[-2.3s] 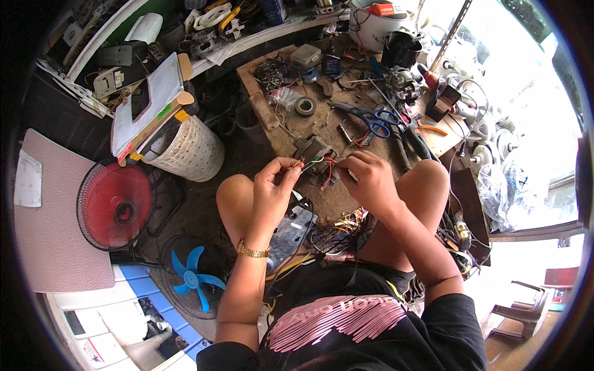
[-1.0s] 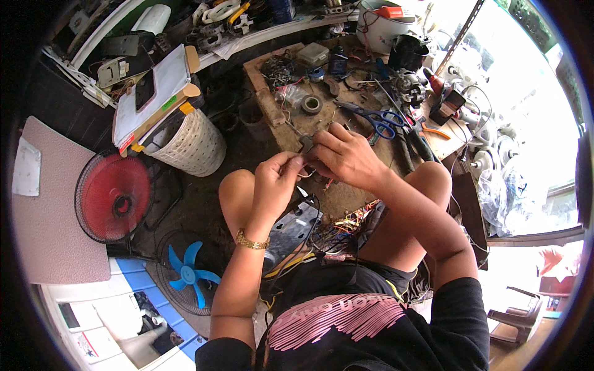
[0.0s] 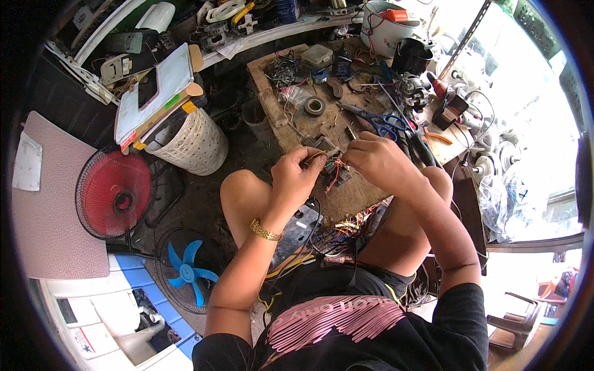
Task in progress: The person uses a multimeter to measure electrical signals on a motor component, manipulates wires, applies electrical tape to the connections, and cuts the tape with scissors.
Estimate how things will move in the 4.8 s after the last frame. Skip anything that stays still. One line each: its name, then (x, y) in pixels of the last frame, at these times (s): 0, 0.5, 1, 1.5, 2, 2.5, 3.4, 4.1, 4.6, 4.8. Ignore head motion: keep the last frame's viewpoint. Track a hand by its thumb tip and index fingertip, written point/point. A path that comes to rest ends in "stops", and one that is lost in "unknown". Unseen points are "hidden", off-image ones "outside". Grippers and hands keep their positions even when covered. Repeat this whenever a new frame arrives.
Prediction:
left hand: (321, 156)/(320, 158) (325, 156)/(323, 156) (333, 152)/(333, 152) (319, 158)/(318, 158) (310, 148)/(309, 157) (318, 156)/(317, 159) (332, 156)/(332, 152) (335, 164)/(335, 157) (322, 162)/(318, 160) (330, 166)/(321, 169)
right hand: (355, 162)/(352, 158) (350, 156)/(351, 151) (347, 153)/(343, 145) (336, 168)/(340, 156) (333, 159)/(333, 154) (322, 162)/(325, 160) (346, 159)/(336, 153) (353, 164)/(342, 159) (338, 165)/(342, 155) (337, 166)/(341, 162)

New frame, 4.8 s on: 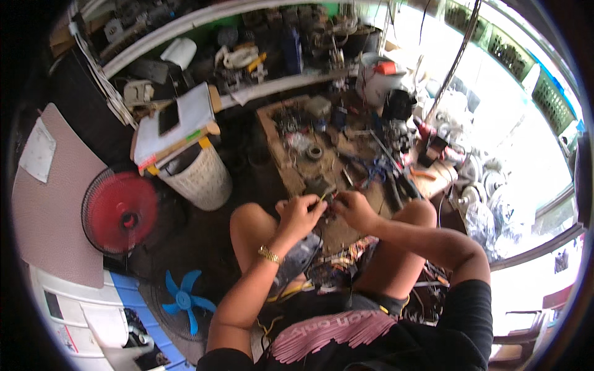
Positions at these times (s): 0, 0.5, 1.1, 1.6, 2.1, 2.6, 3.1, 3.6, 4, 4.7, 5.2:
right hand: (332, 205)/(335, 202) (341, 216)/(343, 203) (336, 210)/(330, 217) (337, 217)/(336, 210) (334, 215)/(337, 204) (330, 206)/(330, 216) (329, 206)/(331, 203) (342, 211)/(331, 203) (328, 201)/(328, 205) (325, 206)/(324, 207) (322, 209)/(323, 205)

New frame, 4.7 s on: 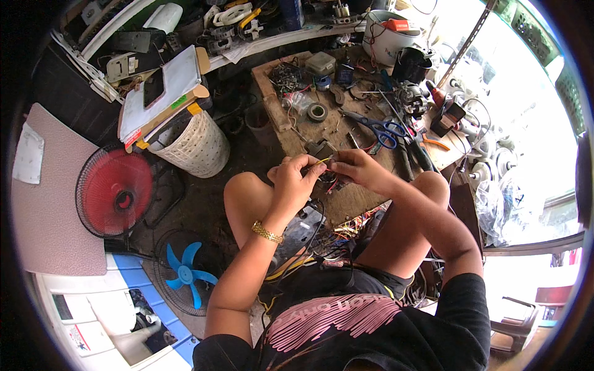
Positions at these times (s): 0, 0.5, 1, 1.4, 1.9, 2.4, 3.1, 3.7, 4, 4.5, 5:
black electrical tape roll: (317, 113) (317, 113) (317, 113) (317, 113) (317, 113) (317, 113) (317, 113) (313, 113) (341, 105) (337, 116) (341, 129)
bunch of colored motor wires: (329, 170) (325, 169) (326, 167) (324, 169) (326, 170) (323, 171) (323, 173) (318, 177) (328, 175) stops
left hand: (325, 167)/(316, 166) (323, 166)/(313, 165) (323, 166)/(314, 165) (319, 166)/(311, 165) (317, 163)/(308, 166) (317, 163)/(308, 167) (320, 169)/(313, 169) (305, 115)/(311, 111) (339, 120)/(333, 108) (341, 136)/(337, 126) (329, 145)/(337, 138)
right hand: (330, 171)/(329, 172) (327, 174)/(327, 170) (326, 178)/(331, 174) (333, 175)/(334, 168) (336, 166)/(335, 159) (332, 172)/(333, 163) (326, 177)/(325, 173) (323, 182)/(323, 169) (372, 123)/(368, 121) (369, 126)/(359, 123) (361, 130)/(357, 124)

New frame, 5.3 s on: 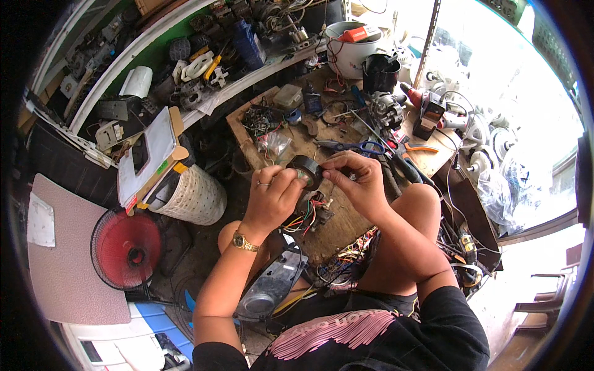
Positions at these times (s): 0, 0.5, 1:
black electrical tape roll: (304, 173) (304, 178) (305, 185)
left hand: (297, 188)/(301, 182) (297, 193)/(300, 186) (297, 202)/(298, 195)
right hand: (325, 174)/(326, 166) (330, 185)/(318, 177) (326, 188)/(324, 177)

